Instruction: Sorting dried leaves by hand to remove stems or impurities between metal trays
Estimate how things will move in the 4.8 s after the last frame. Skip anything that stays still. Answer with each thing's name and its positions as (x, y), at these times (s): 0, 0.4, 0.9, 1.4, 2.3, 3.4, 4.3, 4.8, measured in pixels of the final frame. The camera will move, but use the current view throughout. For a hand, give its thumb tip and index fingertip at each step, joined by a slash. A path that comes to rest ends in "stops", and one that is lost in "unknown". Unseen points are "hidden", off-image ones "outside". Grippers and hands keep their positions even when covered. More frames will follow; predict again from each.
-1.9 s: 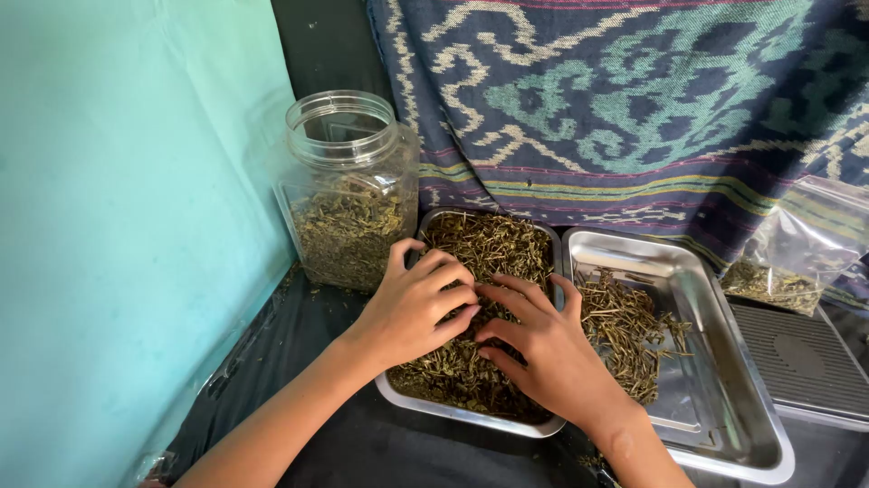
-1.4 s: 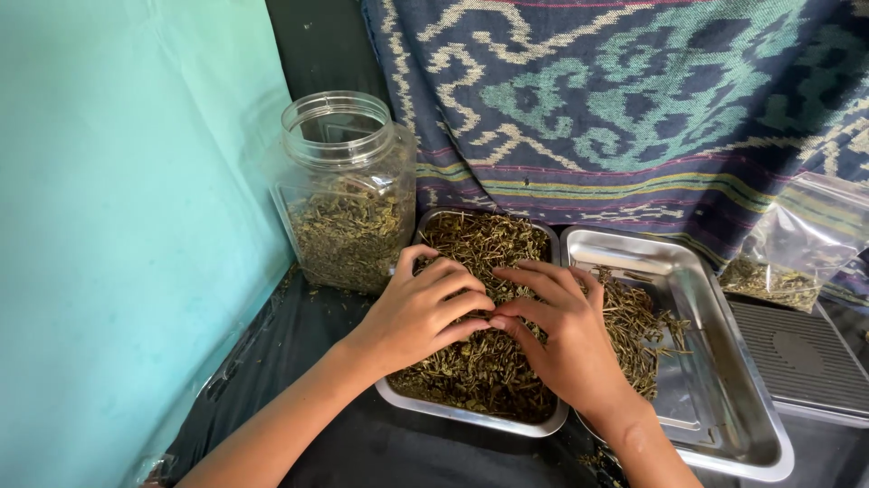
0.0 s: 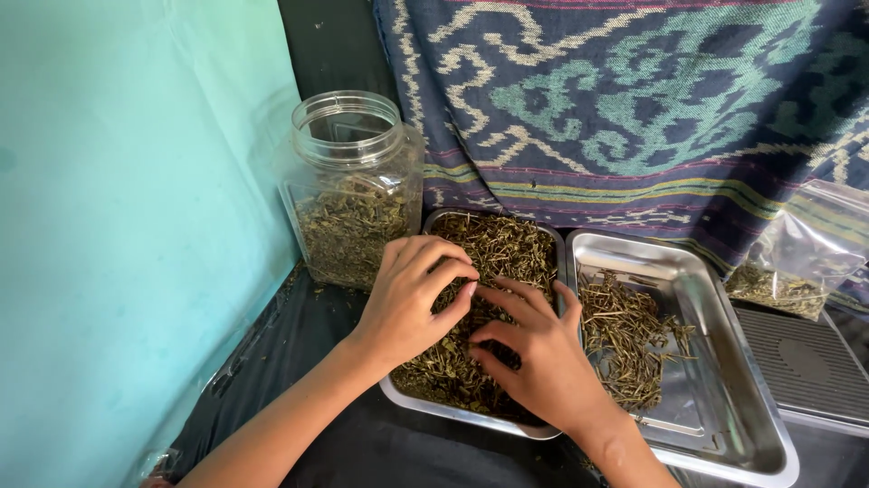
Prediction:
small dried leaf: hidden (513, 303) (493, 290) hidden hidden hidden hidden hidden
dried leaf fragment: hidden hidden hidden hidden hidden (500, 314) (511, 313) (399, 179)
left hand: (474, 285)/(473, 277) (498, 322)/(511, 300) (489, 289)/(484, 281) (355, 119)/(350, 116) (478, 293)/(479, 277) (488, 299)/(489, 293) (510, 324)/(508, 301) (409, 175)/(394, 190)
right hand: (475, 356)/(475, 347) (513, 310)/(512, 298) (512, 306)/(509, 303) (509, 309)/(504, 307) (506, 325)/(511, 305) (506, 324)/(505, 314) (510, 317)/(509, 311) (520, 302)/(521, 296)

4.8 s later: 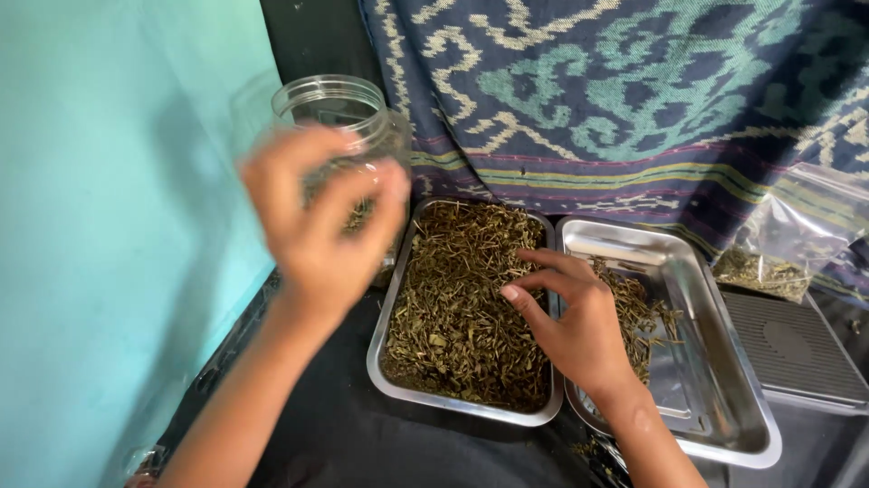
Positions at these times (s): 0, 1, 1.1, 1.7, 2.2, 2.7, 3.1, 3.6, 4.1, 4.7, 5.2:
short dried stem: hidden hidden hidden (492, 295) (551, 271) (571, 283) hidden hidden hidden hidden hidden
left hand: (392, 164)/(377, 179) (469, 276)/(463, 273) (483, 294)/(480, 278) (485, 292)/(480, 285) (472, 275)/(471, 270) (466, 269)/(467, 263) (464, 267)/(467, 263) (479, 294)/(483, 281) (476, 314)/(470, 308) (477, 291)/(477, 280) (497, 309)/(489, 285)
right hand: (509, 292)/(510, 285) (500, 317)/(496, 314) (500, 312)/(497, 304) (497, 308)/(498, 290) (559, 275)/(558, 270) (578, 288)/(579, 286) (569, 291)/(589, 293) (521, 308)/(514, 303) (514, 312)/(509, 306) (524, 295)/(518, 292) (511, 299)/(504, 296)

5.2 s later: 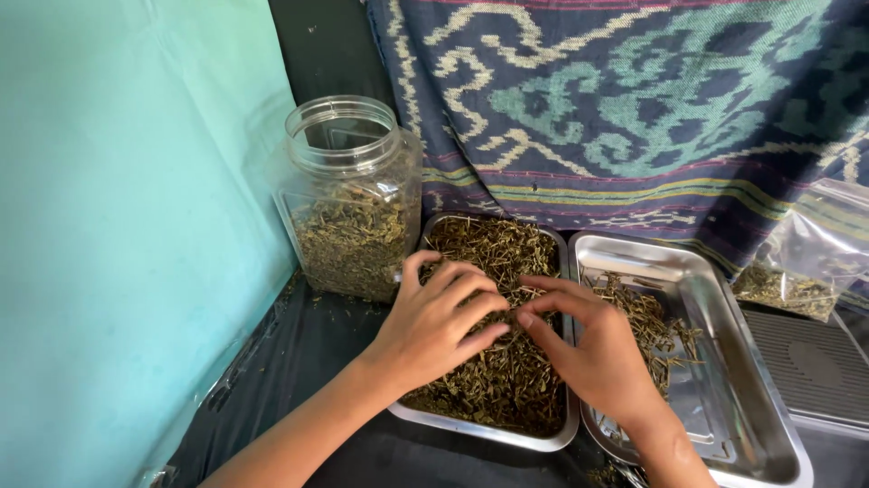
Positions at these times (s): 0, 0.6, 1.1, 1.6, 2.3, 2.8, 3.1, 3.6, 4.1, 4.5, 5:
thin dark stem: hidden hidden hidden hidden hidden hidden (510, 381) (519, 345) (517, 335) (615, 268) hidden
left hand: (509, 329)/(501, 304) (482, 301)/(487, 293) (483, 301)/(488, 293) (484, 302)/(482, 299) (484, 300)/(482, 299) (485, 300)/(485, 302) (486, 303)/(484, 305) (516, 351)/(509, 334) (510, 331)/(505, 328) (486, 299)/(483, 295) (481, 292)/(479, 291)
right hand: (524, 319)/(516, 315) (511, 378)/(508, 354) (519, 355)/(516, 349) (542, 332)/(541, 335) (509, 390)/(510, 380) (515, 356)/(516, 339) (517, 393)/(520, 387) (524, 357)/(528, 354) (526, 345)/(525, 342) (623, 277)/(627, 273) (663, 296)/(651, 297)

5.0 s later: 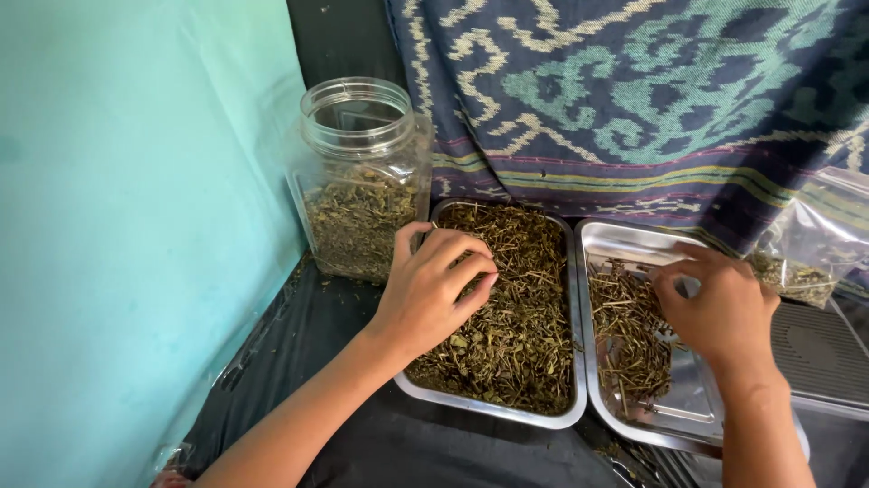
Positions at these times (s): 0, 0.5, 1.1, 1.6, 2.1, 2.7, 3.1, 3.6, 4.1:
pile of dried stems: (630, 336) (634, 347) (644, 346) (684, 338) stops
small dried leaf: hidden hidden hidden hidden hidden hidden (559, 282) (519, 305) (372, 122)
left hand: (493, 273)/(492, 272) (498, 280)/(497, 279) (498, 282)/(497, 283) (486, 269)/(487, 267) (476, 265)/(472, 273) (463, 260)/(465, 261) (467, 262)/(469, 266) (514, 312)/(512, 301) (371, 126)/(362, 133)
right hand: (668, 279)/(656, 281) (622, 336)/(614, 329) (660, 330)/(650, 314) (599, 289)/(615, 307) (558, 273)/(554, 248) (555, 311)/(546, 292) (567, 292)/(561, 286) (525, 311)/(521, 305) (549, 313)/(546, 294)

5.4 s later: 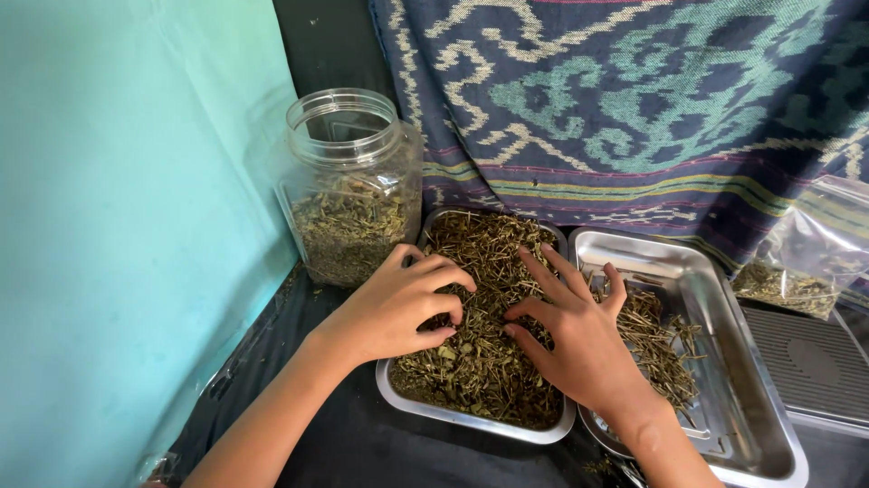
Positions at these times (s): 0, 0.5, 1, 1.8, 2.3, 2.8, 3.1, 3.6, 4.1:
yellow-green dried leaf: hidden hidden hidden (497, 331) (494, 328) (449, 222) (369, 129) hidden hidden
left hand: (455, 334)/(449, 327) (478, 322)/(477, 311) (461, 278)/(454, 278) (506, 345)/(486, 321) (496, 331)/(485, 321) (445, 229)/(432, 214) (360, 134)/(346, 138) (344, 119)/(340, 122) (469, 240)/(462, 236)
right hand: (509, 330)/(510, 326) (509, 330)/(506, 322) (451, 375)/(438, 351) (501, 337)/(501, 333) (494, 342)/(497, 328) (512, 323)/(511, 311) stops

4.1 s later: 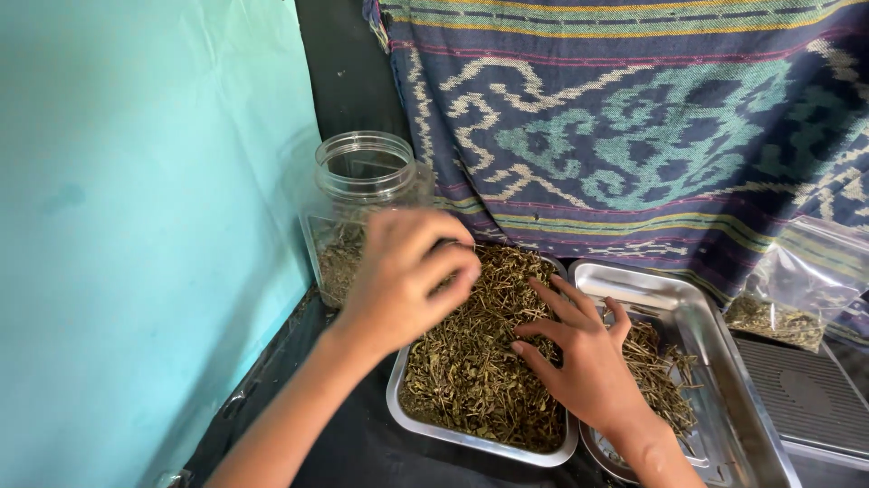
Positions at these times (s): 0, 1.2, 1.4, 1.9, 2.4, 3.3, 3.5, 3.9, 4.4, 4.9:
thin dried stem: hidden (509, 352) (530, 334) (588, 320) hidden hidden hidden hidden hidden hidden
thin dried stem: hidden hidden hidden hidden hidden (496, 358) (495, 357) (599, 306) hidden hidden
left hand: (478, 266)/(473, 262) (504, 354)/(500, 344) (497, 344)/(493, 339) (493, 346)/(491, 345) (504, 355)/(499, 350) (492, 334)/(487, 336) (493, 337)/(489, 338) (490, 336)/(489, 337) (490, 336)/(490, 336) (502, 347)/(502, 335)
right hand: (515, 349)/(513, 340) (516, 360)/(514, 362) (539, 344)/(537, 339) (589, 334)/(583, 323) (517, 360)/(511, 359) (502, 371)/(499, 361) (501, 368)/(498, 363) (603, 319)/(602, 312) (537, 359)/(532, 349) (524, 364)/(522, 365)

